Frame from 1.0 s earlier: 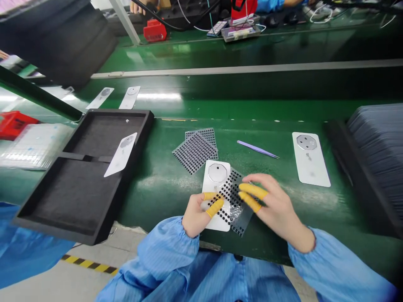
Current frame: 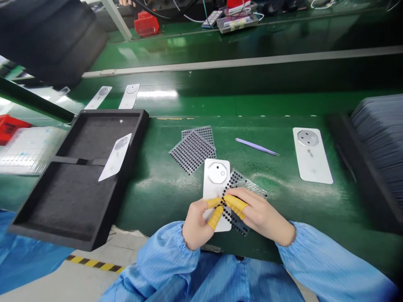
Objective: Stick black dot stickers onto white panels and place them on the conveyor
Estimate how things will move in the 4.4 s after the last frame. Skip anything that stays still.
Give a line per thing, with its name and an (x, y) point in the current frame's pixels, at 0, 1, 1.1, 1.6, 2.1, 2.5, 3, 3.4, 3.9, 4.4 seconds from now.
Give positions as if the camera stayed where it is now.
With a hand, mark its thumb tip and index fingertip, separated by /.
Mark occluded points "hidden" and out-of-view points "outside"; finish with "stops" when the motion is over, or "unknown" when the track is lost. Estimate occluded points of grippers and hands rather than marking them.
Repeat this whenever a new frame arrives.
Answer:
white phone back panel: (217, 193) (221, 204) (223, 204) (220, 201) (180, 182) (212, 191) (219, 204) (218, 204) (204, 207) (213, 201)
clear sheet of black dot stickers: (242, 201) (237, 183) (237, 183) (237, 183) (237, 183) (240, 197) (237, 185) (240, 188) (236, 190) (236, 190)
left hand: (224, 207)/(228, 203) (225, 222)/(219, 197) (227, 227)/(222, 200) (229, 228)/(225, 199) (193, 197)/(173, 171) (222, 201)/(220, 190) (222, 207)/(227, 198) (222, 208)/(229, 205) (203, 216)/(200, 195) (224, 226)/(212, 191)
right hand: (236, 206)/(225, 201) (234, 206)/(229, 194) (237, 211)/(230, 194) (229, 230)/(227, 199) (237, 195)/(245, 171) (242, 191)/(236, 180) (236, 204)/(224, 197) (229, 203)/(222, 199) (227, 204)/(221, 198) (223, 235)/(214, 207)

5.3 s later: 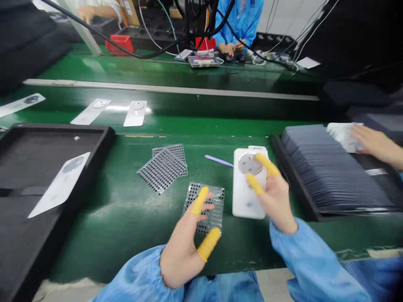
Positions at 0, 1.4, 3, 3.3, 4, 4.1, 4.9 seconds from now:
white phone back panel: (249, 184) (269, 169) stops
white phone back panel: (135, 113) (135, 113) (188, 197) (197, 220) (190, 214) (189, 213) (190, 232)
clear sheet of black dot stickers: (205, 209) (196, 205) (202, 204) stops
left hand: (211, 227)/(208, 194) (197, 218)/(192, 207) (204, 212)/(198, 198) (218, 236)/(206, 207) (210, 238)/(215, 222) (207, 236)/(213, 227) (207, 241)/(204, 213)
right hand: (248, 177)/(255, 158) (208, 219)/(195, 217) (220, 197)/(214, 192) (213, 214)/(205, 209) (206, 238)/(200, 210) (204, 238)/(198, 209) (215, 216)/(217, 197)

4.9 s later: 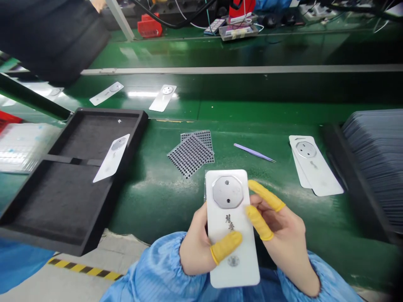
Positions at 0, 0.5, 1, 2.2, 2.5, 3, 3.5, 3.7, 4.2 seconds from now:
white phone back panel: (232, 228) (225, 222) (225, 215) (215, 212) (195, 211) (183, 199) (184, 198) (187, 198) (189, 198)
purple tweezers: (254, 153) (254, 153) (254, 153) (254, 153) (254, 153) (221, 178) (212, 189) (213, 190) (211, 187)
left hand: (240, 236)/(237, 206) (230, 216)/(230, 212) (228, 207)/(228, 202) (226, 200)/(220, 192) (210, 194)/(206, 180) (187, 207)/(189, 205) (188, 210)/(190, 210) (189, 213)/(191, 210) (188, 215)/(192, 207)
right hand: (248, 211)/(253, 191) (246, 222)/(251, 206) (242, 216)/(248, 202) (232, 213)/(236, 202) (243, 178)/(239, 164) (231, 180)/(216, 174) (222, 194)/(206, 195) (222, 194)/(207, 195) (223, 187)/(206, 188)

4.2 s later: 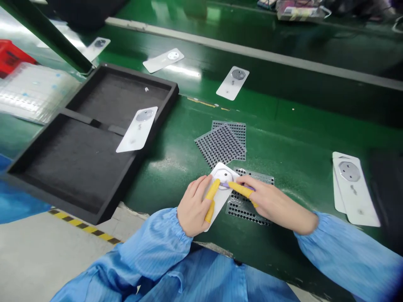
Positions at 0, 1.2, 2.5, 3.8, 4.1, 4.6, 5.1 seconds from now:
white phone back panel: (218, 195) (283, 234) (279, 251) (310, 256) (307, 249) (294, 244) (323, 278)
clear sheet of black dot stickers: (251, 198) hidden (279, 215) (271, 211) stops
purple tweezers: (239, 187) (281, 148) stops
left hand: (208, 208)/(211, 201) (308, 231)/(294, 202) (294, 232)/(289, 225) (293, 264)/(300, 257) (302, 262)/(326, 251) (293, 254)/(308, 247) (330, 263)/(320, 240)
right hand: (255, 190)/(235, 187) (308, 230)/(291, 189) (299, 240)/(303, 231) (317, 256)/(333, 250) (309, 276)/(300, 247) (294, 261)/(292, 232) (332, 250)/(368, 228)

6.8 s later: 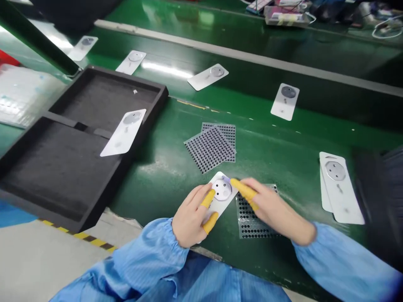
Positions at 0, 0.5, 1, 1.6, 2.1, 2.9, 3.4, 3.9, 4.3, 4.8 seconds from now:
white phone back panel: (214, 204) (219, 204) (218, 205) (215, 202) (237, 257) (338, 204) (340, 199) stops
white phone back panel: (285, 102) (285, 102) (285, 102) (285, 102) (285, 102) (285, 102) (271, 106) (258, 111) (235, 207) (239, 208)
clear sheet of black dot stickers: (257, 213) (257, 213) (257, 213) (257, 213) (257, 213) (257, 213) (257, 213) (276, 214) (273, 225) (275, 215)
purple tweezers: (239, 185) (236, 194) (234, 193) (261, 152) stops
left hand: (214, 211)/(218, 196) (213, 212)/(215, 196) (213, 211)/(214, 195) (213, 210)/(213, 183) (271, 254)/(264, 234) (342, 152)/(326, 130) unknown
right hand: (252, 193)/(234, 182) (245, 203)/(227, 194) (242, 204)/(232, 201) (240, 184)/(234, 182) (275, 221)/(264, 200) (368, 187)/(370, 167) (334, 207)/(327, 202) (292, 213)/(284, 197) (281, 210)/(277, 191) (257, 218)/(253, 209)

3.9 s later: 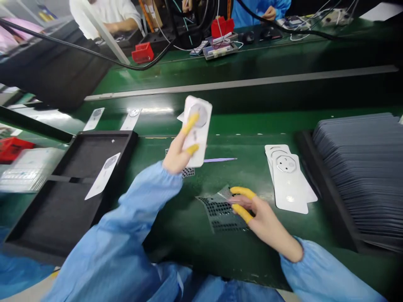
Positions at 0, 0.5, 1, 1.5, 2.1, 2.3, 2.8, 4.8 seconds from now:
white phone back panel: (195, 132) (203, 212) (210, 213) (211, 215) (212, 219) (213, 217) (211, 216) hidden
clear sheet of black dot stickers: (225, 211) (222, 221) (219, 212) (208, 214) stops
left hand: (196, 156)/(198, 141) (205, 220)/(206, 216) (203, 222)/(209, 211) unknown
right hand: (236, 207)/(229, 195) (228, 207)/(225, 190) (210, 219)/(202, 212) (204, 219)/(197, 216) (202, 247)/(194, 221) (201, 245)/(194, 218) (201, 240)/(193, 212) (208, 215)/(202, 209)

